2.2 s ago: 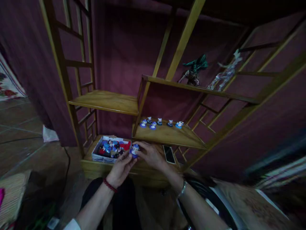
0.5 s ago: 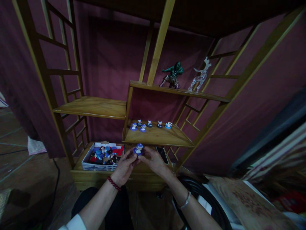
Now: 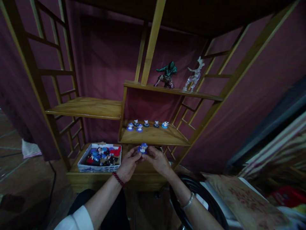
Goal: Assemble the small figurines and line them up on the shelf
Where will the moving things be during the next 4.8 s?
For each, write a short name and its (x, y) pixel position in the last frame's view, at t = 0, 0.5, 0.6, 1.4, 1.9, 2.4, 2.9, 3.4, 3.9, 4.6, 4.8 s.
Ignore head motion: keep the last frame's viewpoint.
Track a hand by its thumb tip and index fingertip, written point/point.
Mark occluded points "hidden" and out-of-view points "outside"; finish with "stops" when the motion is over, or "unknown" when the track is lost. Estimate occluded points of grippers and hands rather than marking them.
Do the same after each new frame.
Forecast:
small blue and white figurine on purple base: (143, 149) (149, 147) (150, 147) (156, 146) (157, 143) (156, 139) (155, 137) (154, 134) (154, 132) (152, 129) (152, 129)
left hand: (142, 153)/(141, 148) (149, 151)/(146, 149) (150, 151)/(147, 149) (153, 151)/(153, 148) (151, 147)/(154, 144) (150, 144)/(153, 141) (149, 142)/(153, 139) (149, 140)/(152, 137) (149, 138)/(152, 136) (149, 137)/(152, 133) (149, 137)/(153, 133)
right hand: (143, 155)/(142, 150) (149, 154)/(148, 150) (150, 153)/(149, 150) (156, 153)/(155, 149) (156, 148)/(156, 146) (157, 145)/(156, 142) (155, 142)/(154, 140) (154, 139)/(154, 138) (153, 137)/(153, 136) (152, 134)/(151, 132) (151, 133)/(151, 132)

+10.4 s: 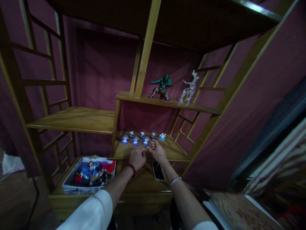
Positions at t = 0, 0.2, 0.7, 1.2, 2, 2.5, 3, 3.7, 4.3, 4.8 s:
left hand: (143, 152)/(148, 151) (144, 155)/(149, 154) (143, 164)/(147, 164) (130, 174)/(133, 176) (108, 180)/(110, 182) (99, 186)/(103, 184) (97, 182)/(95, 188) (89, 181)/(90, 182) (88, 180)/(89, 176) (88, 177)/(89, 174)
right hand: (148, 147)/(151, 140) (151, 148)/(153, 143) (148, 157)/(148, 157) (135, 171)/(133, 170) (111, 177)/(109, 177) (105, 181)/(100, 181) (101, 179)/(97, 180) (97, 179)/(94, 178) stops

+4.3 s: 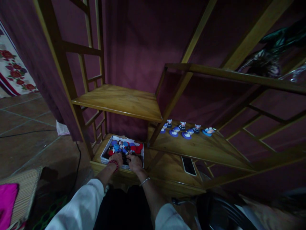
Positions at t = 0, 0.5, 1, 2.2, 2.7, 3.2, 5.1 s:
left hand: (121, 159)/(121, 155) (120, 156)/(121, 153) (118, 153)/(120, 154) unknown
right hand: (128, 160)/(126, 158) (128, 160)/(126, 158) (128, 159)/(126, 158) (133, 157)/(132, 154) unknown

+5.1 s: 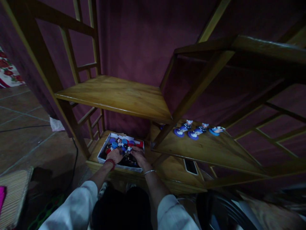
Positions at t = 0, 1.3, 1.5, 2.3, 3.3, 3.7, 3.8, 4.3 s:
right hand: (131, 152)/(130, 148) (132, 167)/(129, 162) unknown

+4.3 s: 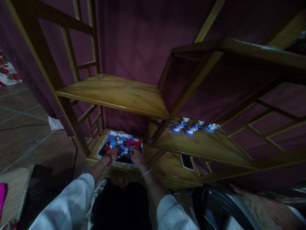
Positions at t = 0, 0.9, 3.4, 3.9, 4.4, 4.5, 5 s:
left hand: (116, 157)/(119, 157) (118, 155)/(120, 152) (126, 153)/(127, 152) (127, 151)/(126, 149) (125, 150)/(124, 145) stops

